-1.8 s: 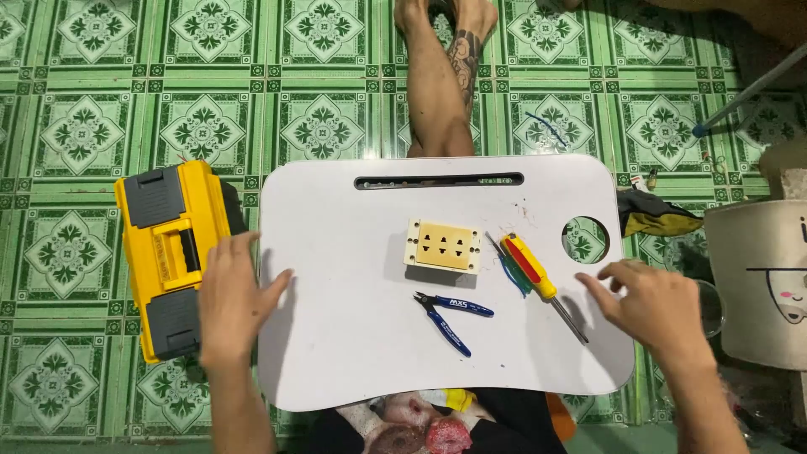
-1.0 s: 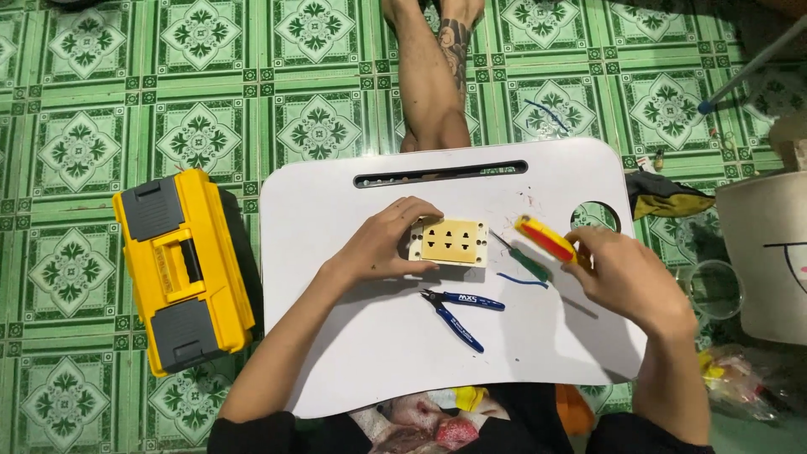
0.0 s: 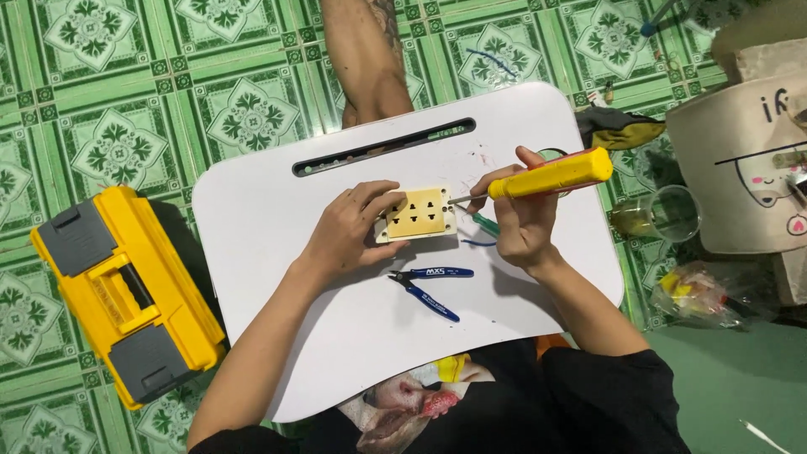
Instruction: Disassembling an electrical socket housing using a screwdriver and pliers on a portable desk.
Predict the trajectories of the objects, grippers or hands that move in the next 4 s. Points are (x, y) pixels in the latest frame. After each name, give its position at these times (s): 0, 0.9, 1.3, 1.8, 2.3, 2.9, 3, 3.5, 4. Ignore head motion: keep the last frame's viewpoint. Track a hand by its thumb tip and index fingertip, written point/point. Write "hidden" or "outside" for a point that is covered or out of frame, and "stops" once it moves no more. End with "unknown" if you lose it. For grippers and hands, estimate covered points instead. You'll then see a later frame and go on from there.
large yellow and red screwdriver: (527, 183) (495, 191) (467, 199) (480, 190) (478, 193) (481, 195) stops
right hand: (502, 198)/(518, 157) (470, 207)/(483, 176) (452, 214)/(447, 218) (466, 205)/(452, 195) (468, 205)/(456, 193) (464, 211)/(448, 197) stops

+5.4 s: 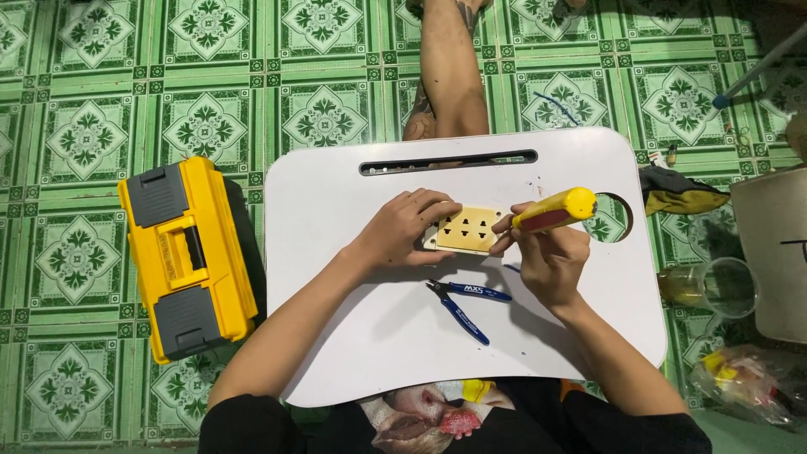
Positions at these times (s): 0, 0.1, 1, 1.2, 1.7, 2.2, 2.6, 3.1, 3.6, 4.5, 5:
large yellow and red screwdriver: (540, 217) (541, 217) (539, 204) (528, 217) stops
left hand: (453, 255)/(460, 206) (453, 255)/(460, 207) (452, 258)/(458, 209) (453, 259)/(459, 210) (454, 258)/(460, 209) (455, 258)/(460, 209) (454, 259)/(459, 210) (452, 258)/(459, 210) (454, 258)/(462, 210) (475, 288)/(475, 269) (469, 289)/(461, 275)
right hand: (519, 227)/(509, 212) (520, 226)/(511, 210) (532, 216)/(547, 205) (526, 226)/(535, 216) (521, 230)/(531, 209) stops

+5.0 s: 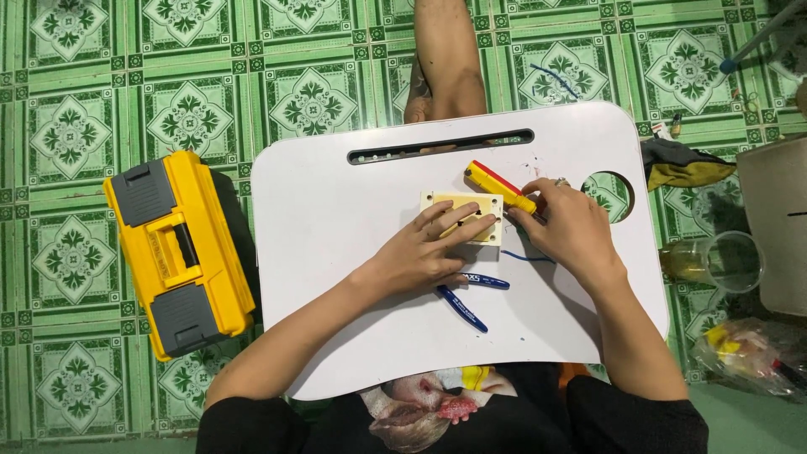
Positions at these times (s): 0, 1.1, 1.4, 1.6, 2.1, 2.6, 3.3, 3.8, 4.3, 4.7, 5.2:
small green screwdriver: (521, 232) (521, 232) (521, 232) (521, 232) (521, 232) (515, 239) (526, 200) (504, 200) (500, 212) stops
blue-handled cutting pliers: (463, 291) (443, 297) stops
left hand: (465, 276)/(457, 262) (450, 293)/(443, 269) (445, 257)/(449, 225) (449, 253)/(465, 203) (439, 249)/(461, 191) (441, 265)/(454, 206) (430, 264)/(456, 201) stops
right hand: (515, 215)/(526, 191) (515, 215)/(522, 191) (511, 220)/(524, 190) (538, 193)/(536, 180) (553, 192)/(539, 160) (522, 264)/(532, 254) (532, 216)/(532, 206) (512, 216)/(526, 198) (507, 223)/(520, 209) (504, 220)/(510, 211) (506, 217)/(511, 206)

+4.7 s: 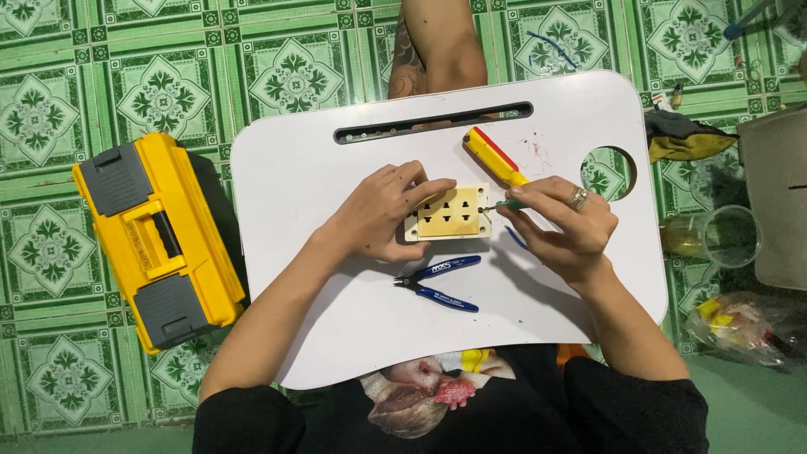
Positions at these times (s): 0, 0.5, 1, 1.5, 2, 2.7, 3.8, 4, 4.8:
right hand: (504, 203)/(511, 194) (507, 200)/(512, 189) (506, 200)/(506, 183) (504, 201)/(505, 181) (503, 200)/(506, 177) (504, 200)/(511, 171) (501, 206)/(501, 189) stops

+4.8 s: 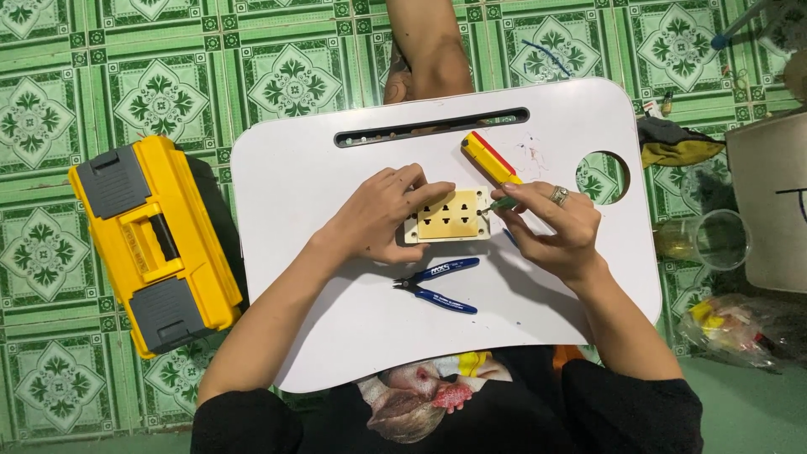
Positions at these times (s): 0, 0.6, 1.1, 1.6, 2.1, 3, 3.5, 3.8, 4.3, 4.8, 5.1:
cream electrical socket box: (446, 216) (448, 215) (446, 215) (447, 216) (447, 216) (447, 216) (446, 216) (446, 216) (447, 215) (432, 204) (432, 203)
small green screwdriver: (501, 204) (504, 203) (501, 203) (499, 208) (500, 209) (499, 209) (496, 210) (495, 212) (514, 204) (502, 216) (509, 229)
left hand: (425, 252)/(454, 187) (425, 250)/(454, 186) (425, 251)/(454, 186) (428, 251)/(451, 184) (429, 250)/(451, 187) (428, 249)/(450, 185) (427, 250)/(449, 186) (428, 249)/(450, 186) (426, 249)/(450, 185) (424, 239)/(445, 169) (438, 237)/(450, 176)
right hand: (500, 208)/(502, 188) (514, 199)/(512, 190) (512, 207)/(513, 189) (497, 208)/(501, 198) (499, 211)/(501, 201) (500, 210)/(501, 205) (493, 210)/(500, 205) (493, 209)/(491, 209) (511, 205)/(517, 193) (506, 230)/(503, 204) (513, 200)/(521, 169)

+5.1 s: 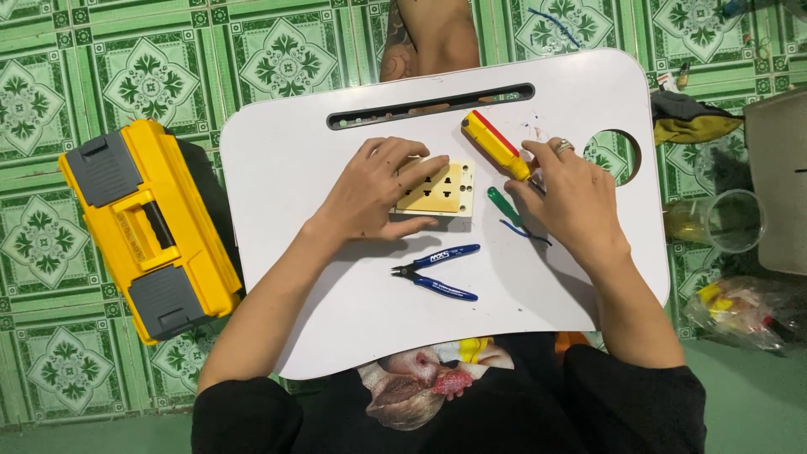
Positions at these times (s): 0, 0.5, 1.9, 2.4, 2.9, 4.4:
cream electrical socket box: (431, 188) (436, 194) (439, 208) stops
large yellow and red screwdriver: (516, 164) (606, 173) (522, 201) (542, 188) (513, 205) (527, 192)
left hand: (438, 223)/(450, 159) (446, 225)/(466, 186) (452, 237)/(471, 197) (450, 237)/(471, 198) (449, 236)/(470, 198) (479, 211)/(478, 204)
right hand: (517, 183)/(526, 149) (568, 196)/(565, 166) (498, 211)/(480, 201) (505, 207)/(509, 181) (496, 214)/(481, 192) (500, 207)/(500, 180)

